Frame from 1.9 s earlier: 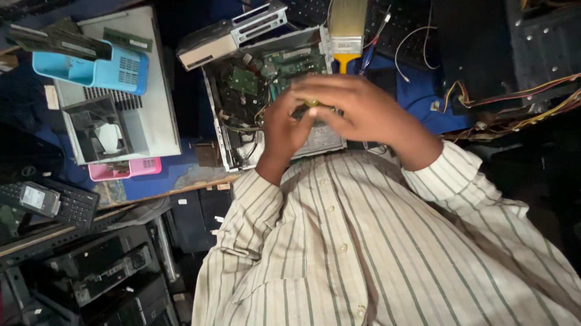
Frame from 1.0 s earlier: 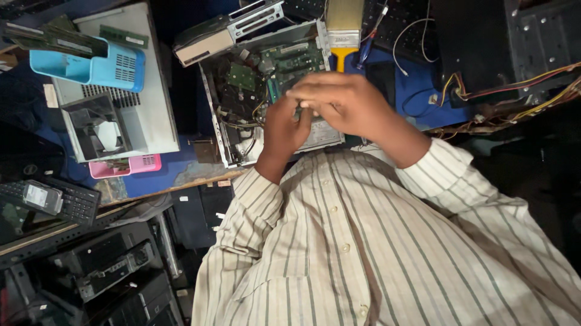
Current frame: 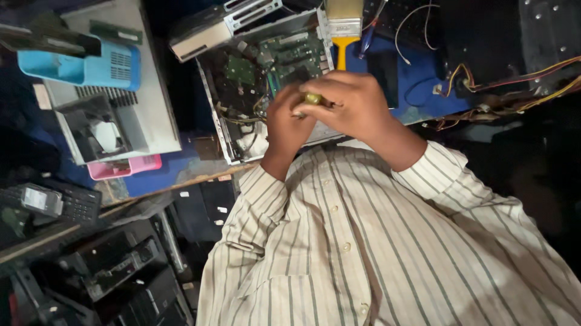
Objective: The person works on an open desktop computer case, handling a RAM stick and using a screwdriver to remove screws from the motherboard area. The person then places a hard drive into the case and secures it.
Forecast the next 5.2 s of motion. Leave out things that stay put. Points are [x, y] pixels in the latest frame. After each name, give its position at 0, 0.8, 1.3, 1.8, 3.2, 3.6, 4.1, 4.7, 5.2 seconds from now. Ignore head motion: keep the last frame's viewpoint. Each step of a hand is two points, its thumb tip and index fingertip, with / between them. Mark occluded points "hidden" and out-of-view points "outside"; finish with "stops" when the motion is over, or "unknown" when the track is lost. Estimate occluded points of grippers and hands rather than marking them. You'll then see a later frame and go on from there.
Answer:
yellow-green handled screwdriver: [312, 98] [313, 83] [311, 97] [322, 92] [283, 56] [283, 60] [265, 66] [282, 50] [279, 44]
left hand: [319, 102]/[313, 86] [309, 96]/[314, 76] [316, 102]/[321, 87] [307, 105]/[319, 86] [280, 73]/[284, 49] [282, 78]/[277, 50] [279, 75]/[280, 62] [280, 62]/[274, 48] [279, 62]/[285, 39]
right hand: [299, 112]/[306, 88] [302, 98]/[323, 91] [304, 104]/[296, 81] [295, 99]/[319, 89] [259, 71]/[264, 47] [260, 68]/[279, 56] [261, 79]/[238, 66] [253, 51]/[278, 43] [275, 53]/[265, 32]

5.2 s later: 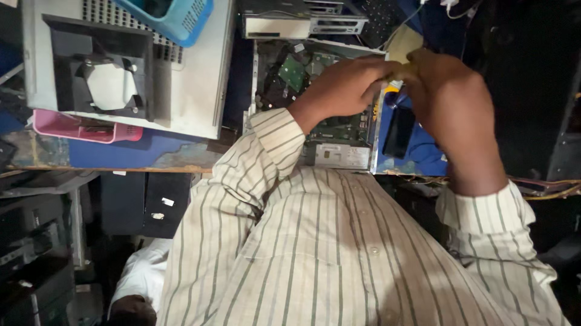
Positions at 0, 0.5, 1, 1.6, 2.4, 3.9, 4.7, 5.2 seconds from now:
yellow-green handled screwdriver: [406, 72] [413, 75] hidden hidden [396, 81] hidden [390, 65] [407, 92]
left hand: [382, 85]/[400, 69] [407, 94]/[411, 89] [407, 98]/[408, 91] [398, 97]/[399, 84] [390, 103]/[386, 89] [389, 79]/[390, 60] [391, 84]/[390, 73] [393, 115]/[397, 102]
right hand: [410, 79]/[416, 59] [392, 75]/[418, 73] [414, 40]/[405, 70] [380, 70]/[386, 75] [384, 50]/[382, 58] [368, 64]/[363, 64] [360, 65]/[385, 42] [419, 64]/[394, 92]

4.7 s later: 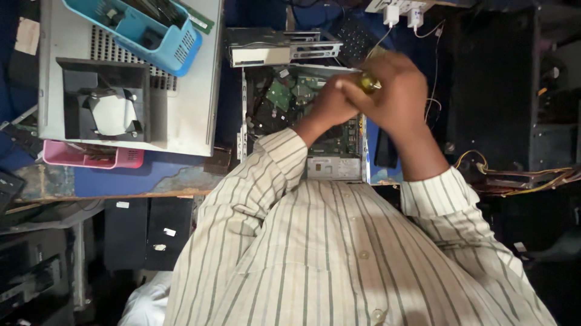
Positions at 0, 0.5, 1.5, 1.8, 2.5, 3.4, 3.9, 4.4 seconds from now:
yellow-green handled screwdriver: [368, 83] [385, 105] hidden hidden hidden hidden [333, 67] [339, 69]
left hand: [372, 100]/[369, 90] [376, 128]/[379, 116] [362, 104]/[358, 81] [357, 107]/[354, 91] [353, 98]/[349, 76] [360, 52]/[337, 10] [288, 7]/outside [331, 49]/[332, 22]
right hand: [340, 84]/[360, 63] [390, 79]/[372, 105] [338, 62]/[345, 83] [343, 56]/[355, 63] [344, 43]/[337, 62] [382, 9]/outside [377, 77]/[347, 32] [338, 84]/[340, 50]

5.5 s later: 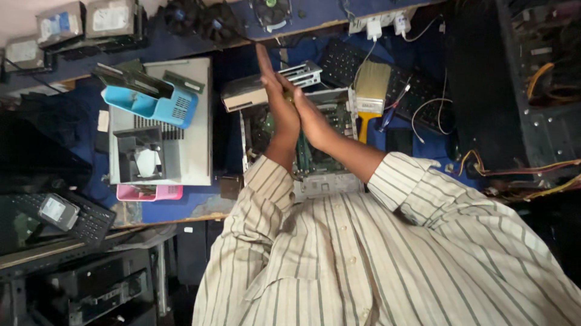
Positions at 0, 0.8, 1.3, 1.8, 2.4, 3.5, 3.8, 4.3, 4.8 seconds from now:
yellow-green handled screwdriver: [289, 96] [298, 110] [294, 131] [301, 137] [303, 138] [299, 136] [300, 133] [301, 128] [301, 136]
left hand: [264, 81]/[259, 48] [270, 109]/[261, 93] [305, 147]/[300, 132] [307, 150]/[310, 139] [307, 152]/[309, 142] [310, 127]/[310, 104] [308, 119]/[311, 98] [269, 104]/[263, 71] [257, 104]/[258, 81]
right hand: [299, 89]/[278, 77] [300, 118]/[295, 100] [302, 139]/[293, 120] [304, 148]/[299, 130] [304, 150]/[301, 132] [305, 142]/[311, 125] [333, 94]/[325, 80] [319, 122]/[297, 89] [305, 142]/[301, 126]

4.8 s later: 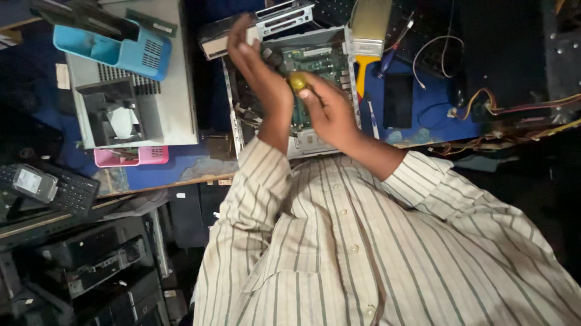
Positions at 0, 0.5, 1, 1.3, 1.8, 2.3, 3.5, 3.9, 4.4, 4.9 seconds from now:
yellow-green handled screwdriver: [298, 83] [299, 83] [299, 83] [299, 89] [302, 87] [306, 84] hidden [303, 81] [321, 89] hidden
left hand: [243, 46]/[242, 18] [314, 65]/[305, 32] [249, 36]/outside [258, 30]/[268, 8] [319, 61]/[325, 29] [282, 52]/[270, 2] [300, 58]/[287, 11] [276, 38]/[260, 3] [316, 107]/[311, 81] [315, 99]/[318, 86]
right hand: [303, 90]/[297, 72] [336, 27]/outside [314, 87]/[298, 41] [300, 97]/[296, 74] [340, 74]/[322, 49] [331, 59]/[297, 19] [327, 35]/[298, 5] [307, 87]/[303, 47] [304, 93]/[315, 73] [330, 104]/[297, 93]

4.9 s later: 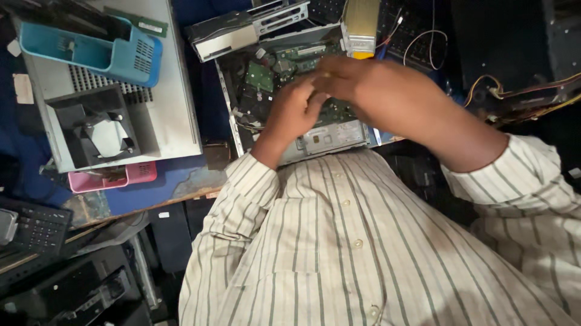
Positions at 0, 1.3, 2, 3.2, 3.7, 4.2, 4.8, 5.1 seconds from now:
left hand: [327, 95]/[329, 81] [336, 100]/[338, 85] [337, 97]/[333, 77] [337, 91]/[329, 61] [343, 92]/[335, 63] [343, 94]/[337, 70] [341, 95]/[337, 75] [341, 94]/[331, 68]
right hand: [354, 93]/[321, 84] [332, 97]/[329, 82] [320, 98]/[335, 76] [317, 76]/[339, 65] [319, 88]/[356, 78] [322, 90]/[358, 79] [322, 89]/[354, 77] [318, 89]/[319, 71]

